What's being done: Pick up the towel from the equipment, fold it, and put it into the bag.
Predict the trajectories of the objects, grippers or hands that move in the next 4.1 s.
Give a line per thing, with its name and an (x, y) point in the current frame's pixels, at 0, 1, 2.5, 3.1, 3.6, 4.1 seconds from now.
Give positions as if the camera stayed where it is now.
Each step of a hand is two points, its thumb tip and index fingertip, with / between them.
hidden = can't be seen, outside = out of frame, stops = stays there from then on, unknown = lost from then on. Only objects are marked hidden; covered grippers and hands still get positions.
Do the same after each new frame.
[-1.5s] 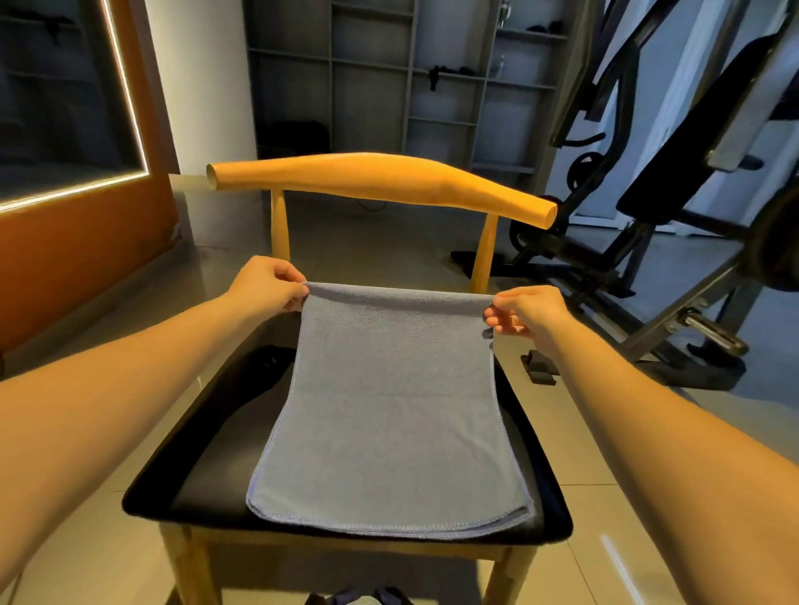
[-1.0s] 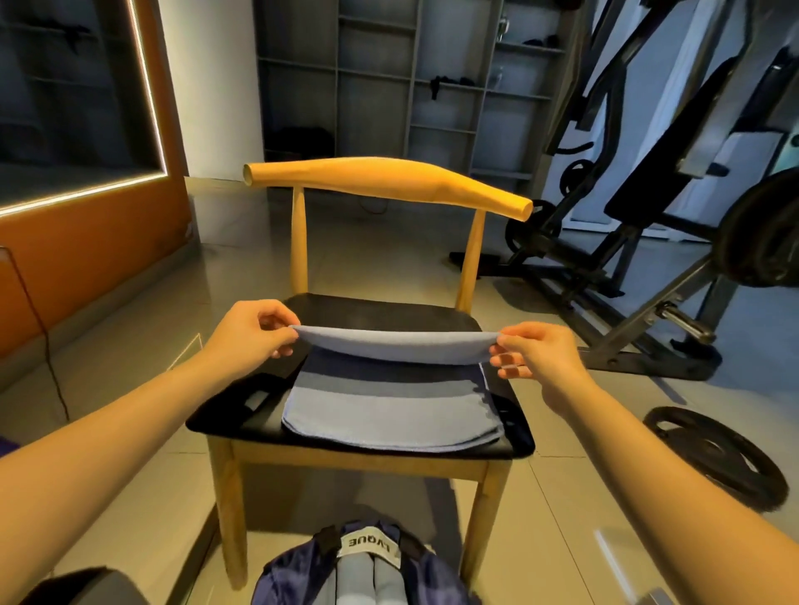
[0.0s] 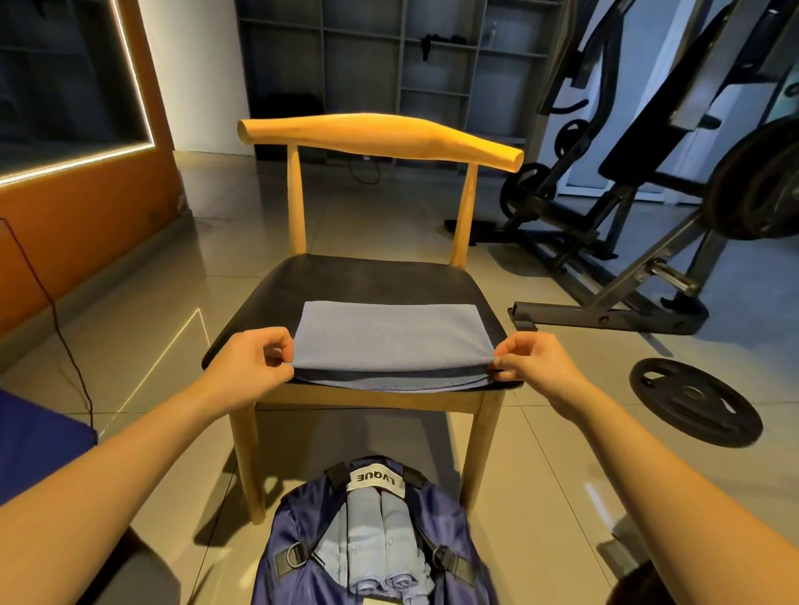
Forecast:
blue-grey towel: (392, 343) (393, 349) (387, 310) (380, 313) (394, 310) (384, 307)
left hand: (292, 367)/(290, 367) (337, 323)/(320, 322) (314, 329)/(322, 316) (312, 307)/(315, 315) (317, 303)/(306, 301) (301, 293)/(297, 289)
right hand: (496, 358)/(494, 362) (458, 318)/(469, 321) (477, 306)/(470, 306) (447, 321)/(447, 325) (302, 352)/(320, 335) (327, 343)/(335, 340)

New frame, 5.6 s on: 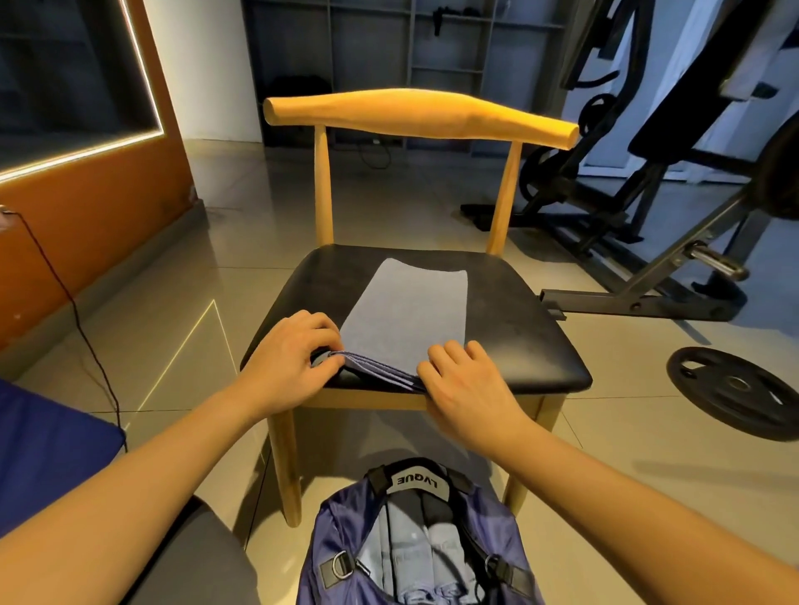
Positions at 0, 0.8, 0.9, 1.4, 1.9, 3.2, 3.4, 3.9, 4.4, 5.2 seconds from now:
blue-grey towel: (406, 322) (410, 317) (410, 316) (411, 318) (410, 316) (411, 311) (413, 310) (411, 310) (417, 311) (420, 303)
left hand: (346, 353)/(344, 355) (352, 334)/(361, 335) (350, 344)/(361, 339) (361, 329)/(354, 350) (373, 349)/(372, 332) (376, 304)/(373, 306) (379, 306)/(384, 300) (386, 299)/(383, 292) (401, 302)/(391, 305) (417, 290)/(393, 295)
right hand: (439, 393)/(441, 383) (441, 366)/(444, 374) (432, 374)/(446, 379) (455, 354)/(473, 367) (448, 362)/(455, 353) (449, 321)/(450, 319) (444, 330)/(451, 328) (445, 311)/(448, 313) (447, 315)/(462, 318) (453, 290)/(448, 303)

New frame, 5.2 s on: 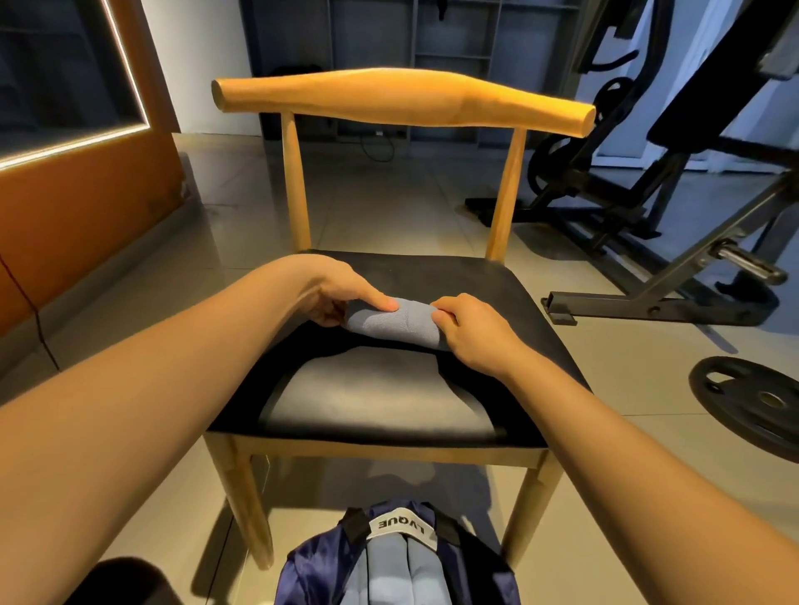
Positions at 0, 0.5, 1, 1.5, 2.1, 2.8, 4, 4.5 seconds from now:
blue-grey towel: (399, 323) (424, 387) (419, 590) outside (352, 593) (361, 594) outside outside
navy duffel bag: (397, 561) (397, 561) (397, 561) outside outside outside outside outside
left hand: (396, 309)/(368, 314) (397, 354)/(405, 334) (387, 560)/(383, 514) (361, 553)/(351, 511) (339, 496)/(319, 516) outside outside outside
right hand: (439, 309)/(434, 322) (422, 394)/(423, 337) (404, 596)/(402, 580) outside (363, 602)/(373, 594) outside/(379, 575) (364, 600)/(377, 595) outside

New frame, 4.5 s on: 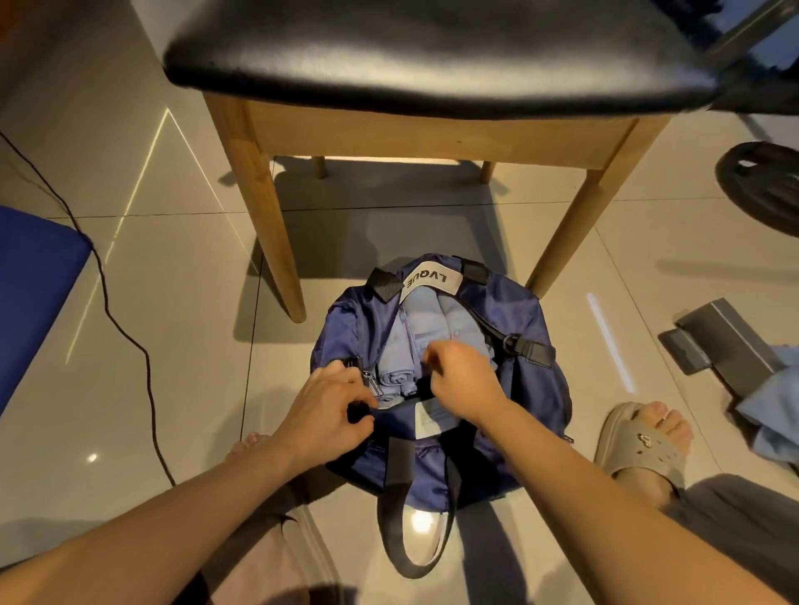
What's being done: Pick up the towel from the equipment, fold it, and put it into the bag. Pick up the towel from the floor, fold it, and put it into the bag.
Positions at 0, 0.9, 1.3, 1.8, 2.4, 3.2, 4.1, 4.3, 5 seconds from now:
blue-grey towel: (774, 405) (774, 405) (774, 405) (774, 405) (774, 405) (764, 418) outside outside (637, 246)
navy duffel bag: (439, 384) (430, 390) (428, 389) (433, 353) stops
left hand: (376, 414)/(378, 406) (371, 452)/(377, 450) (403, 443)/(415, 421) (764, 387)/(752, 385) outside (797, 423)/(793, 416) outside outside outside
right hand: (441, 368)/(431, 361) (493, 504)/(485, 486) (517, 491)/(505, 476) outside outside outside outside outside outside

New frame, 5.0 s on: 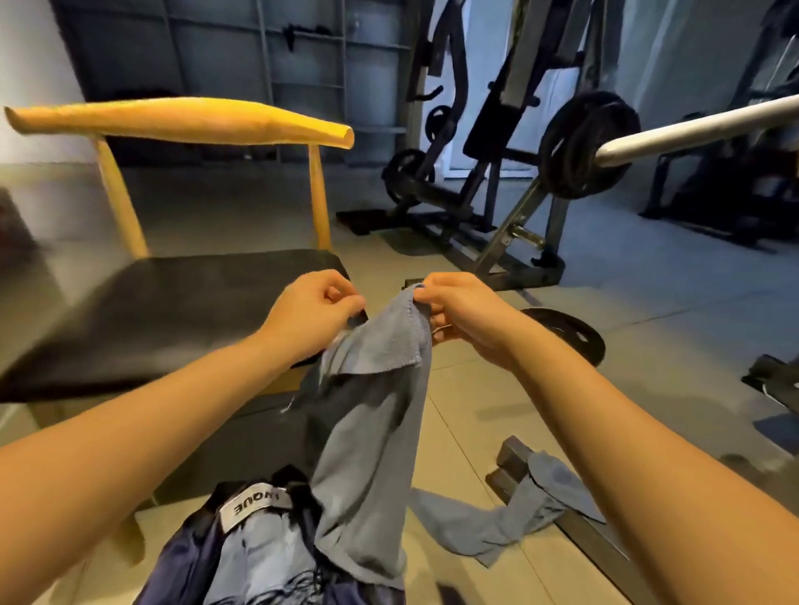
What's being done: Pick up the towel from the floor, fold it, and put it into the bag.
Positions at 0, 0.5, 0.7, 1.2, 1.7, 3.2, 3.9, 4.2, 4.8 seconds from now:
blue-grey towel: (372, 430) (378, 425) (360, 407) (313, 404) (199, 217) (239, 300) (226, 300) (199, 307) (196, 304)
left hand: (363, 298)/(362, 303) (342, 321)/(348, 327) (308, 291)/(315, 304) (147, 233)/(147, 240) outside (194, 307)/(177, 320) (179, 305)/(178, 312) (172, 275)/(176, 286) (169, 269)/(179, 274)
right hand: (411, 290)/(417, 306) (365, 298)/(375, 317) (358, 317)/(372, 346) (402, 390)/(409, 402) (257, 60)/(268, 98) (311, 326)/(316, 331) (258, 270)/(266, 285) (196, 275)/(200, 294) (196, 274)/(201, 278)

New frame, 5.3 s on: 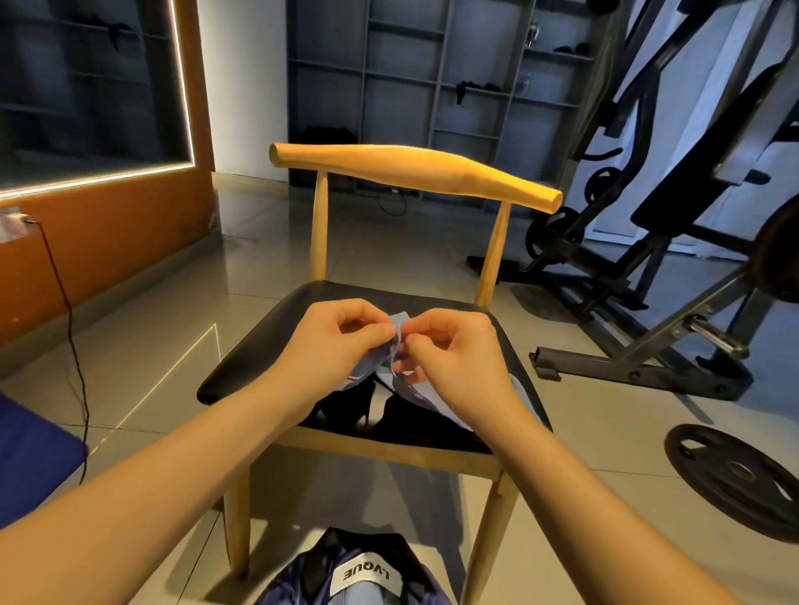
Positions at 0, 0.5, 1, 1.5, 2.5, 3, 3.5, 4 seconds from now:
blue-grey towel: (390, 362) (434, 393) (439, 357) (467, 358) (460, 321) (456, 328) (483, 394) (482, 407)
left hand: (388, 322)/(396, 330) (403, 326)/(397, 336) (393, 365)/(383, 359) (449, 394)/(458, 386) (390, 317)/(389, 318) (368, 202)/(364, 210) (374, 295)/(365, 299) (367, 336)/(344, 338)
right hand: (416, 339)/(396, 340) (399, 338)/(393, 332) (462, 291)/(455, 300) (538, 313)/(513, 313) (559, 261)/(544, 261) (609, 233)/(616, 231) (643, 260)/(639, 265) (624, 258)/(614, 260)

